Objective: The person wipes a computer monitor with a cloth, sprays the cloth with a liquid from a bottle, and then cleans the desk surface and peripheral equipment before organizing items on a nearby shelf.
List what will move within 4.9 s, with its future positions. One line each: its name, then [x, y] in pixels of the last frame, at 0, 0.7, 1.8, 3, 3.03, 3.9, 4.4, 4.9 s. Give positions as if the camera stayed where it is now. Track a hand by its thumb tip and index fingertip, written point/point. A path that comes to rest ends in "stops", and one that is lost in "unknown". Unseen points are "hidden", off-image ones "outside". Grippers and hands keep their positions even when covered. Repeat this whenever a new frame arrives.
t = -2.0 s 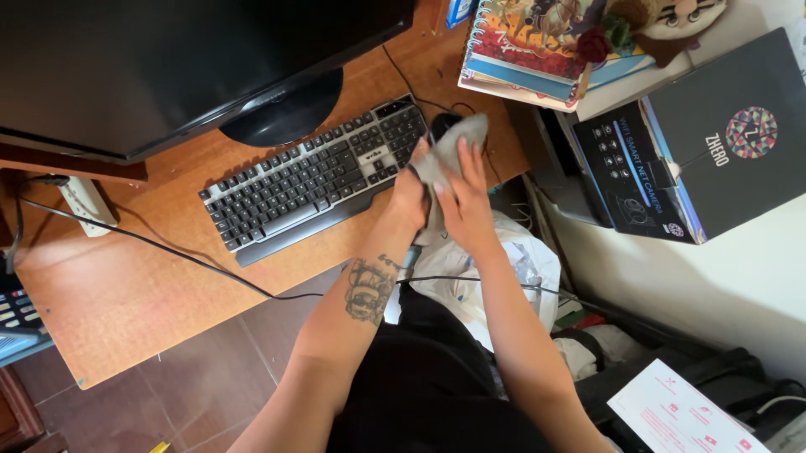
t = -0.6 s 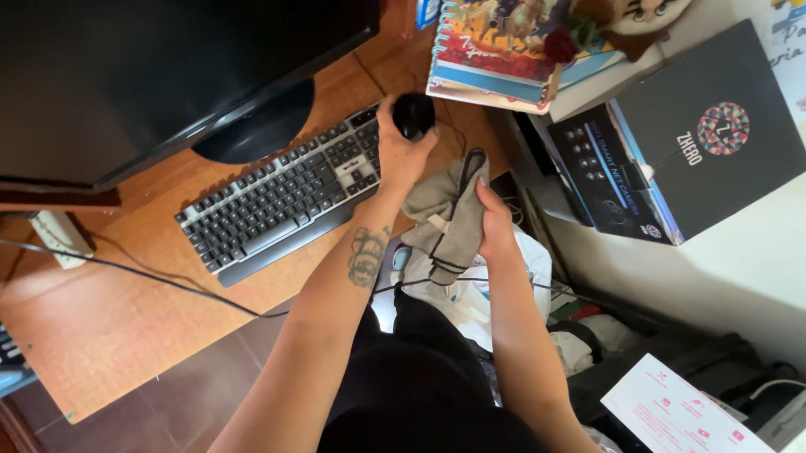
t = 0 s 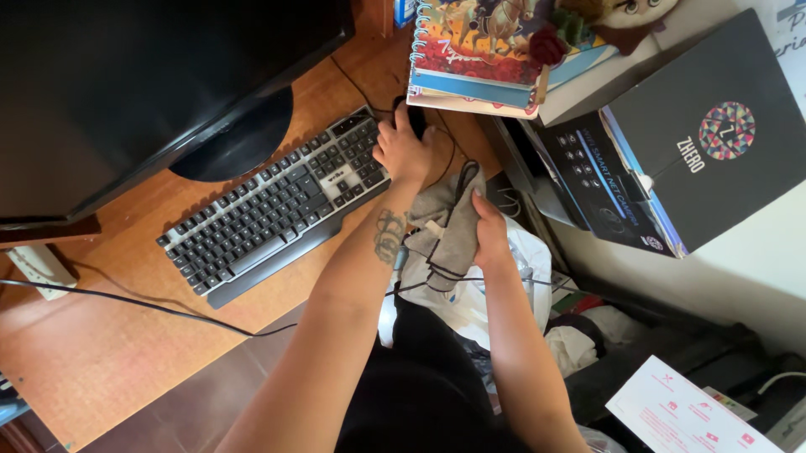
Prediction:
grey cloth with black trim: [447, 226] [450, 229] [342, 242] [349, 262] [353, 267] [387, 335] [414, 265] [588, 100]
black computer mouse: [411, 117] [416, 113] [409, 158] stops
left hand: [433, 130]/[403, 100] [432, 128]/[405, 104] [241, 315]/[210, 308] [255, 319]/[242, 299] [259, 318]/[246, 298] [368, 317]/[348, 278] [306, 255]/[249, 178] unknown
right hand: [476, 192]/[457, 191] [486, 194]/[464, 190] [352, 257]/[340, 237] [365, 268]/[356, 251] [369, 271]/[361, 254] [423, 320]/[412, 261] [447, 260]/[463, 177] [747, 50]/outside

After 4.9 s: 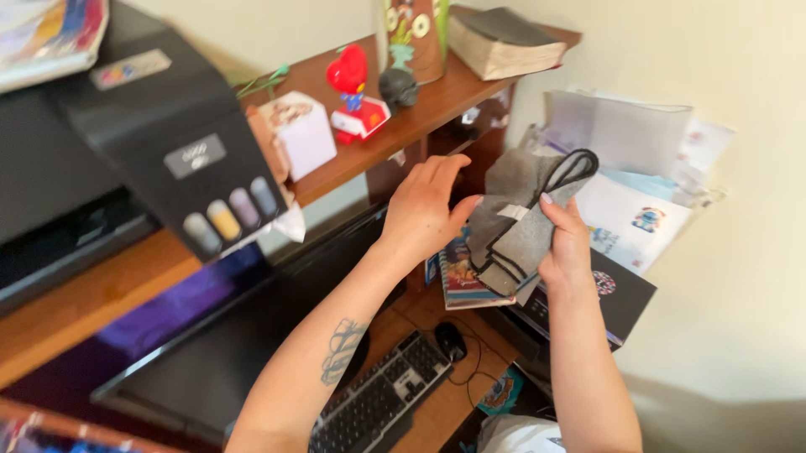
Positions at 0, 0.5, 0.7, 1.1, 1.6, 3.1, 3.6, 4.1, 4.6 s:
grey cloth with black trim: [523, 220] [537, 213] [521, 196] [523, 176] [539, 131] [498, 121] [516, 133] [565, 194] [565, 269]
plastic-wrapped package with yellow item: [489, 111] [489, 111] [489, 111] [489, 111] [489, 111] hidden [515, 86] [560, 118] [534, 206]
white-haired old man plush doll: hidden hidden hidden hidden hidden [487, 203] [493, 205] [508, 217] hidden
left hand: [477, 200]/[465, 161] [467, 219]/[465, 194] [473, 191]/[471, 166] [513, 114]/[484, 79] [505, 70]/[498, 70] [494, 218]/[499, 193] [498, 217]/[497, 187] [520, 239]/[528, 210] [458, 227]/[467, 220]
right hand: [543, 200]/[547, 173] [563, 198]/[559, 180] [541, 181]/[542, 163] [543, 158]/[540, 150] [548, 96]/[547, 91] [492, 72]/[496, 66] [517, 94]/[520, 91] [573, 154]/[571, 139] [565, 239]/[554, 215]

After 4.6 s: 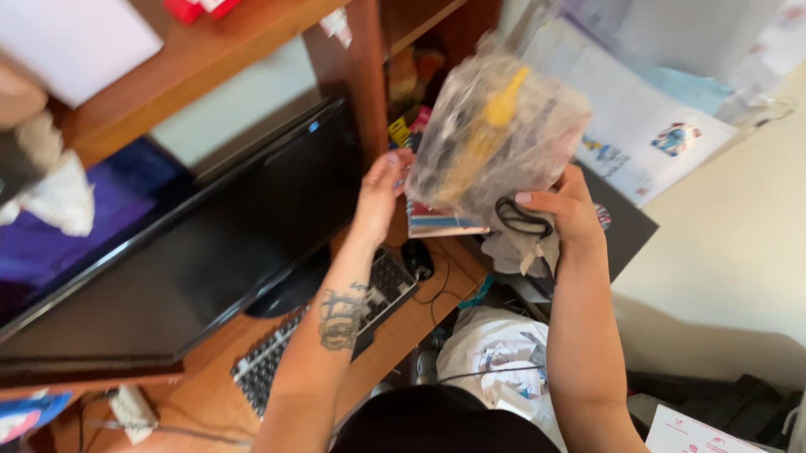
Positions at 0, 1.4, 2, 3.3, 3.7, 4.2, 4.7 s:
grey cloth with black trim: [519, 237] [426, 272] [427, 277] [495, 26] outside outside [457, 7]
plastic-wrapped package with yellow item: [496, 136] [351, 237] [352, 235] hidden hidden hidden hidden
left hand: [397, 165]/[410, 154] [333, 239]/[331, 233] [336, 237]/[336, 235] [445, 70]/[445, 31] outside outside outside
right hand: [524, 199]/[515, 162] [434, 225]/[425, 225] [432, 228]/[421, 231] [516, 8]/outside outside outside outside

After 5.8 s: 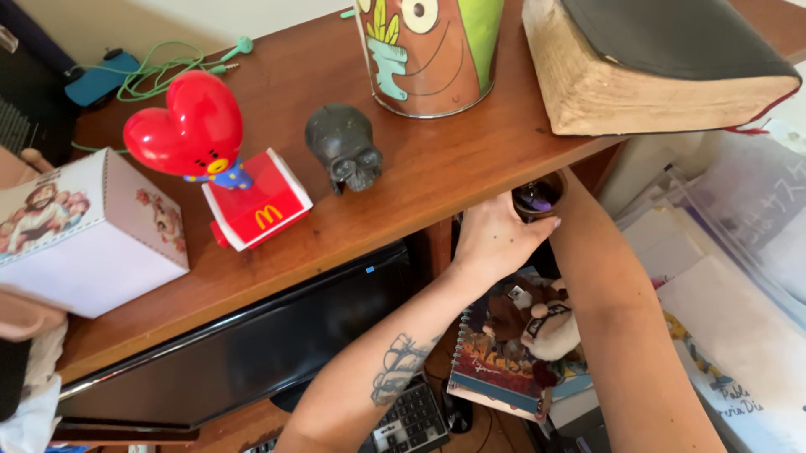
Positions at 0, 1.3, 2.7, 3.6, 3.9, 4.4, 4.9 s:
grey cloth with black trim: hidden [609, 240] [539, 231] [528, 274] [519, 267] [467, 401] [410, 447]
small brown cup with purple item: [538, 198] [561, 143] hidden hidden [465, 174] stops
left hand: [556, 221]/[529, 166] [583, 172]/[550, 140] [521, 179]/[503, 154] [519, 210]/[493, 175] [508, 288]/[469, 232] [464, 393]/[447, 351] [407, 440]/[392, 402]
right hand: [507, 149]/[518, 119] [615, 213]/[604, 191] [525, 199]/[530, 142] [494, 212]/[491, 168] [516, 228]/[520, 187] [481, 384]/[485, 365] [483, 416]/[483, 391]

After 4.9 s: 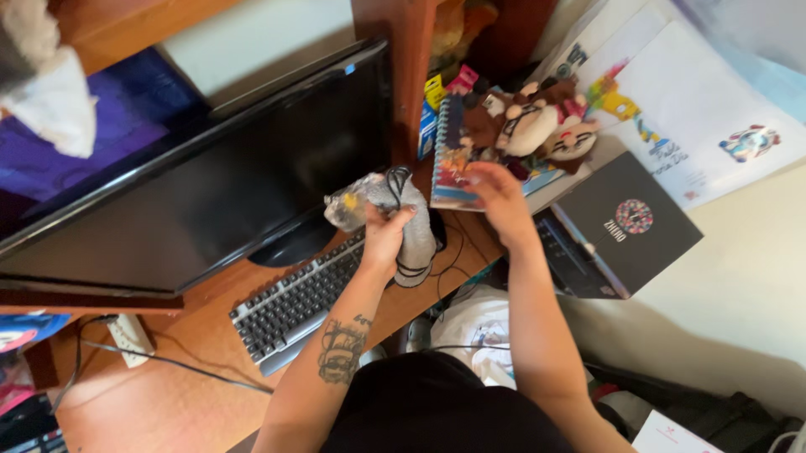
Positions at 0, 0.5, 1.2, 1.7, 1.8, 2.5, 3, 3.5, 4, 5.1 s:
grey cloth with black trim: [411, 229] [411, 259] [392, 260] stops
plastic-wrapped package with yellow item: [355, 204] [355, 204] [361, 198] [348, 214] [347, 214] [476, 113] outside outside outside hidden
left hand: [412, 206]/[392, 190] [393, 250]/[380, 235] [352, 222]/[329, 203] [319, 226]/[311, 209] [317, 222]/[306, 205] [421, 114]/[413, 56] [489, 33]/outside [499, 7]/outside [497, 5]/outside [503, 10]/outside
right hand: [474, 180]/[472, 165] [404, 257]/[411, 228] [393, 262]/[407, 237] [389, 258]/[399, 235] [381, 251]/[395, 224] [468, 171]/[492, 142] [561, 5]/outside outside outside outside

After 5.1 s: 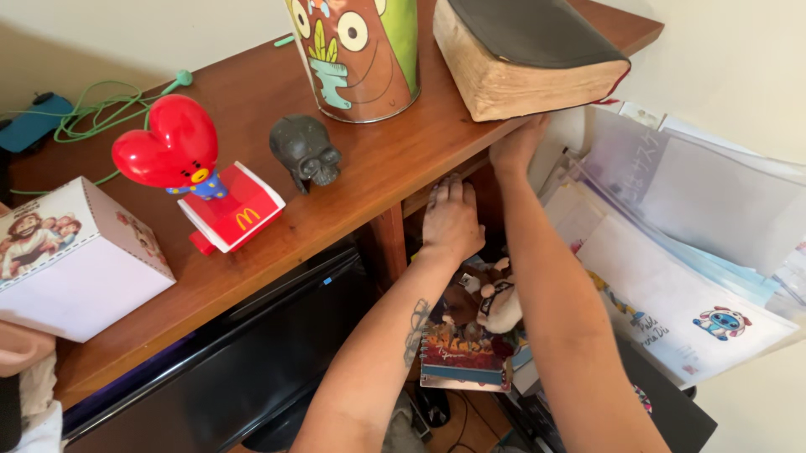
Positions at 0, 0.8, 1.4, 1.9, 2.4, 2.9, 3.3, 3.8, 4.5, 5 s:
white-haired old man plush doll: [489, 302] [489, 302] [489, 302] [489, 302] [489, 302] [489, 302] [502, 312] [496, 308] [463, 247] [481, 191]
woman plush doll in pink dress: [560, 316] [560, 316] [560, 316] [560, 316] [560, 316] [560, 316] [553, 304] [550, 293] [551, 230] [592, 168]
left hand: [480, 228]/[462, 183] [477, 228]/[461, 185] [481, 230]/[465, 188] [481, 229]/[463, 186] [480, 228]/[467, 187] [493, 266]/[494, 219] [485, 341]/[511, 287] [490, 346]/[485, 293] [481, 288]/[432, 239] [503, 221]/[457, 188]
right hand: [529, 105]/[538, 95] [500, 130]/[529, 106] [512, 144]/[546, 98] [513, 134]/[564, 92] [521, 153]/[561, 120] [556, 287]/[557, 272] [550, 341]/[583, 319] [555, 340]/[579, 303] [569, 257]/[577, 216] [627, 177]/[644, 147]

